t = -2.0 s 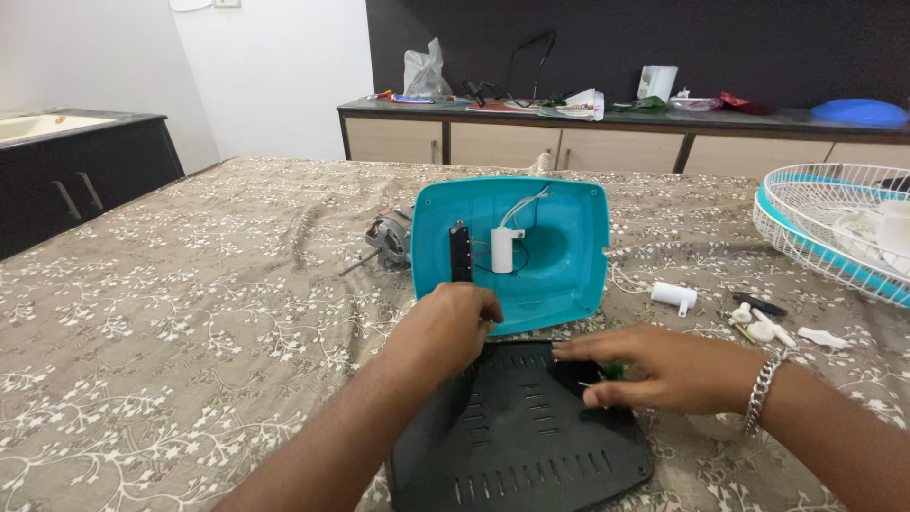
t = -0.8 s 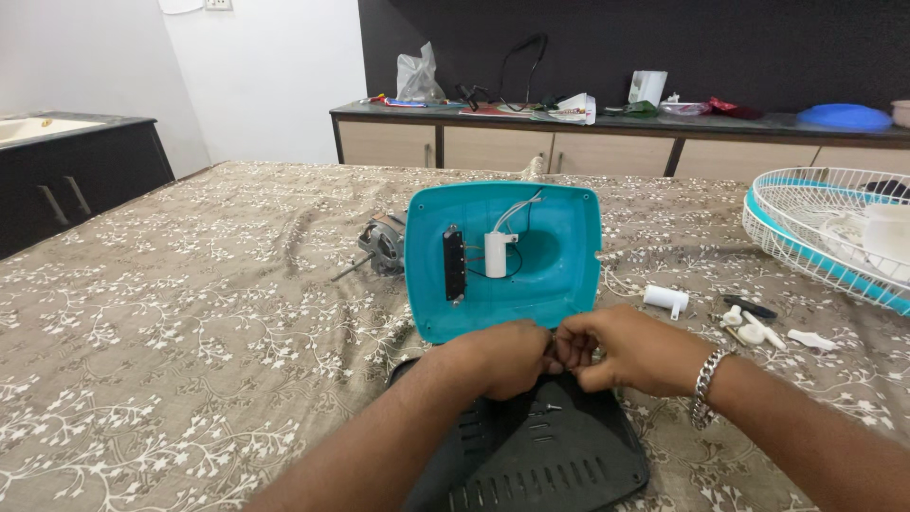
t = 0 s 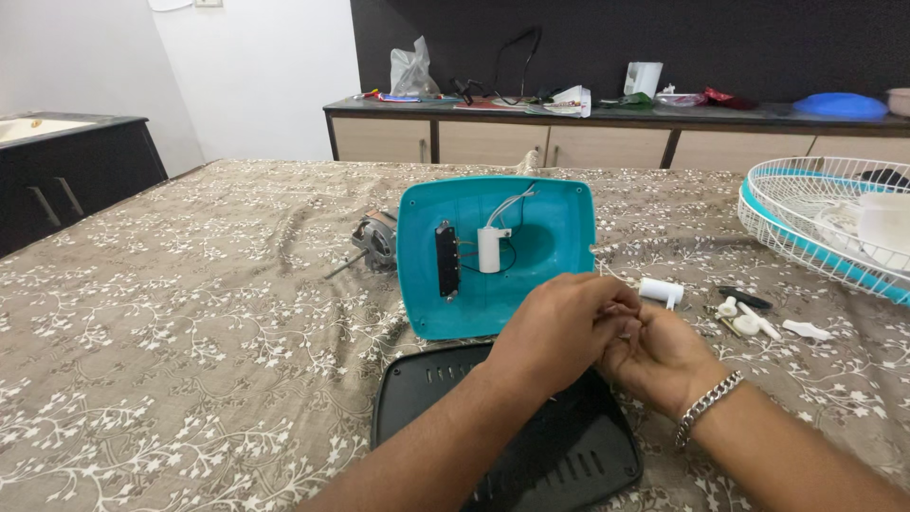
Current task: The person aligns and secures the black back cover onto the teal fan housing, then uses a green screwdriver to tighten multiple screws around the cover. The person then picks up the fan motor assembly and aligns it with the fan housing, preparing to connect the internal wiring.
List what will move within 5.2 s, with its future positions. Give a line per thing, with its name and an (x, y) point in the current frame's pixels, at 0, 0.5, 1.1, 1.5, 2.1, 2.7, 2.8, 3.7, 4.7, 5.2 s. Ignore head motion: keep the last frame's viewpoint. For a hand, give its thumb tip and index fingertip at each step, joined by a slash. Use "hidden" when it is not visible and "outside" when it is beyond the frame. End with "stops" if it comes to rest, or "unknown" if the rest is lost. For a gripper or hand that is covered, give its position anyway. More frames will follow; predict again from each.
black vented back cover: (502, 422) (502, 422) (502, 422) (502, 422) (502, 422) (502, 422) (502, 422) (487, 416) (490, 238) (499, 260)
teal fan housing: (496, 257) (496, 257) (496, 257) (496, 257) (496, 257) (496, 257) (489, 254) (399, 212) stops
small silver screw: (552, 398) (558, 404) (623, 336) hidden hidden hidden hidden hidden hidden hidden
left hand: (621, 323)/(627, 305) (557, 438)/(543, 399) (611, 318)/(605, 308) (597, 313)/(586, 303) (569, 320)/(559, 305) (414, 246)/(390, 227) (410, 252)/(392, 236) (412, 354)/(371, 353) (402, 201)/(390, 130) (417, 233)/(411, 202)
right hand: (620, 293)/(610, 293) (630, 296)/(616, 301) (628, 296)/(597, 306) (644, 278)/(653, 311) (637, 335)/(659, 339) (591, 346)/(599, 337) (592, 354)/(606, 343) (579, 346)/(578, 348) (598, 255)/(578, 245) (599, 254)/(595, 228)

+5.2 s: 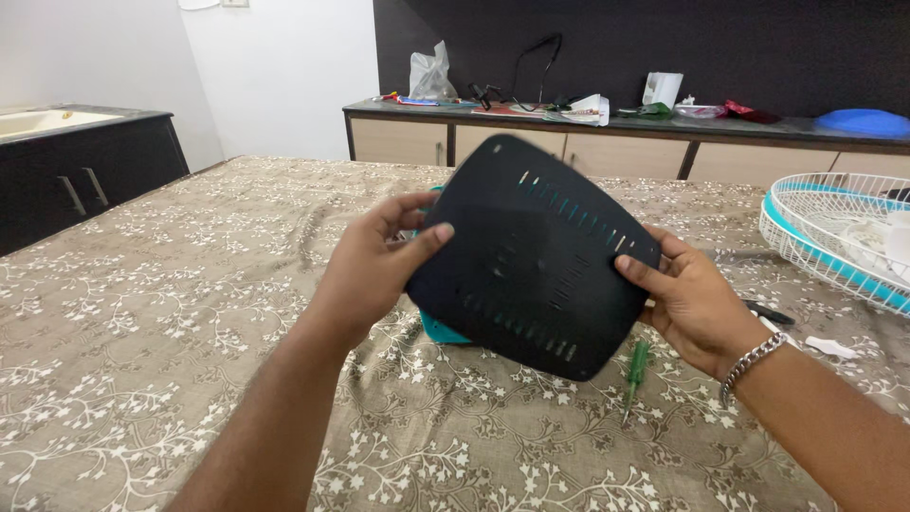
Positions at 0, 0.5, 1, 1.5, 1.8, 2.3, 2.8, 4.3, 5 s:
teal fan housing: (441, 324) (441, 324) (441, 324) (441, 324) (441, 276) (441, 196) hidden hidden (447, 190)
left hand: (444, 230)/(437, 199) (437, 261)/(429, 245) (423, 259)/(416, 239) (432, 263)/(411, 240) (444, 258)/(435, 255) (451, 232)/(441, 227) (447, 185)/(454, 200) (430, 185)/(445, 197) (427, 201)/(429, 212)
right hand: (624, 259)/(619, 233) (644, 219)/(636, 212) (618, 213)/(614, 198) (615, 211)/(614, 205) (612, 222)/(592, 236) (617, 231)/(602, 241) (605, 236)/(600, 239) (589, 271)/(595, 260) (606, 237)/(619, 235)

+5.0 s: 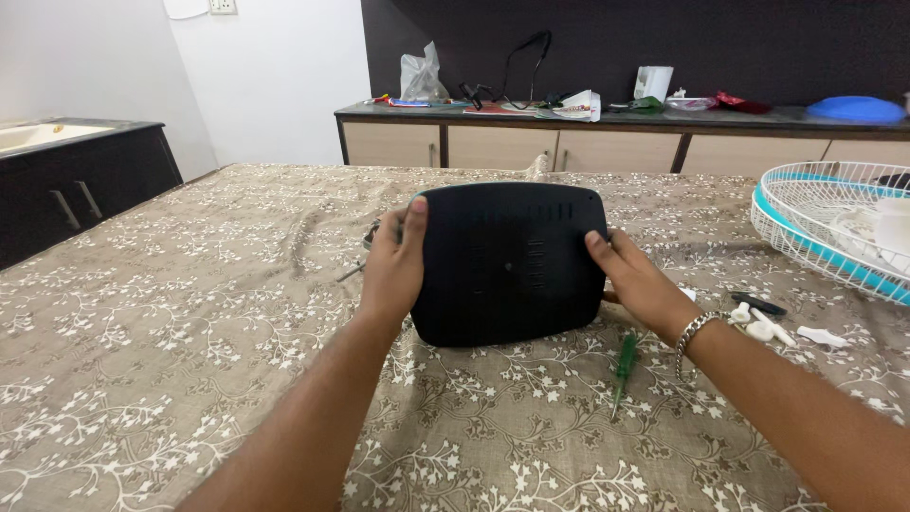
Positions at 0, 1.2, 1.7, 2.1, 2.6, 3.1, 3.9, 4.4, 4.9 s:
teal fan housing: (432, 191) (422, 193) (422, 195) (423, 196) (422, 200) (417, 198) (415, 200) (424, 198) (430, 189)
small silver screw: hidden hidden hidden hidden (639, 244) (599, 203) (590, 204) (603, 204) (603, 204)
left hand: (414, 203)/(418, 213) (368, 211)/(398, 237) (501, 161)/(480, 143) (587, 227)/(555, 183) (587, 212)/(557, 183) (582, 208)/(550, 178) (578, 209)/(549, 176) (581, 230)/(585, 180) (603, 227)/(594, 188)
right hand: (593, 232)/(608, 230) (636, 262)/(634, 272) (673, 344)/(675, 339) (666, 356)/(665, 354) (654, 251)/(640, 250) (617, 207)/(607, 199) (599, 209)/(596, 211) (619, 260)/(616, 255) (630, 367)/(617, 353)

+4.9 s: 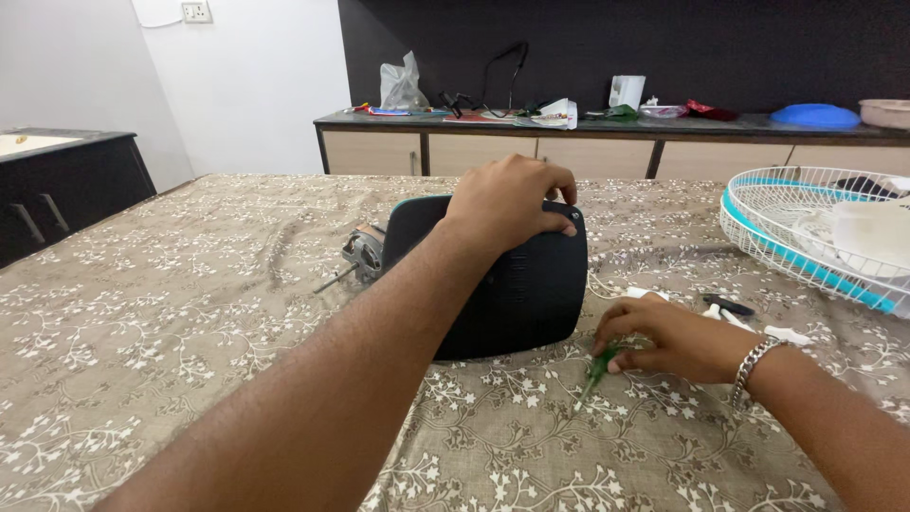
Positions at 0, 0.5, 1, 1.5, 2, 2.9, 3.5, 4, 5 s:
green screwdriver: (597, 370) (634, 267) (636, 194) (615, 220) (613, 226) (605, 222) (600, 225) (594, 228) (602, 220)
right hand: (605, 374)/(592, 360) (642, 269)/(635, 263) (642, 190)/(667, 174) (609, 222)/(643, 213) (607, 232)/(644, 225) (615, 232)/(619, 192) (616, 237)/(608, 216) (604, 248)/(601, 218) (602, 229)/(609, 191)

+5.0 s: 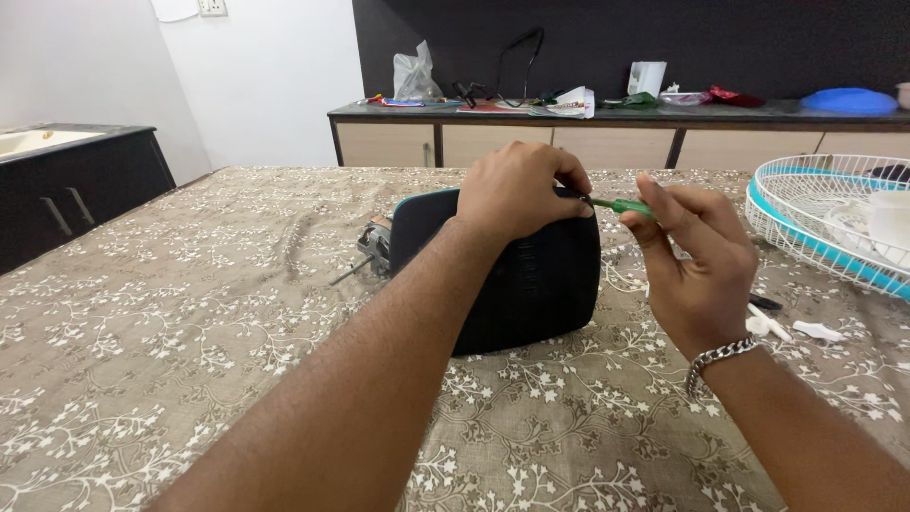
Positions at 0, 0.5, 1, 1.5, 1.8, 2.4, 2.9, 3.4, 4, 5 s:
right hand: (625, 216)/(634, 176) (619, 223)/(630, 177) (643, 220)/(642, 178) (630, 222)/(630, 186) (637, 222)/(645, 176) (645, 220)/(648, 174) (630, 214)/(629, 205) (627, 227)/(620, 185) (629, 219)/(629, 194) (638, 221)/(650, 187)

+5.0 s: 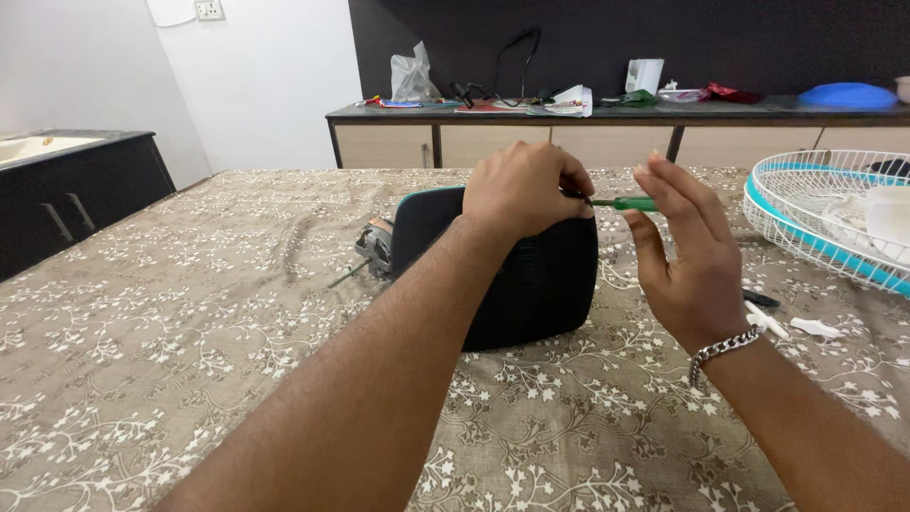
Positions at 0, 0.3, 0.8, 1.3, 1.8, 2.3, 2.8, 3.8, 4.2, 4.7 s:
green screwdriver: (628, 203) (616, 207) (631, 203) (626, 208) (631, 203) (703, 212) (727, 303) (702, 323) (687, 303) (635, 256)
left hand: (589, 215)/(584, 194) (588, 214)/(581, 193) (588, 213)/(583, 190) (590, 217)/(583, 195) (587, 216)/(582, 194) (594, 227)/(586, 197) (629, 260)/(629, 247) (584, 337)/(586, 321) (463, 245)/(437, 228) (433, 250)/(417, 235)
right hand: (634, 220)/(645, 187) (629, 219)/(637, 210) (621, 212)/(634, 178) (627, 215)/(625, 182) (627, 204)/(640, 192) (727, 156)/(707, 168) (690, 332)/(705, 339) (683, 347)/(708, 354) (679, 321)/(688, 329) (593, 271)/(592, 278)

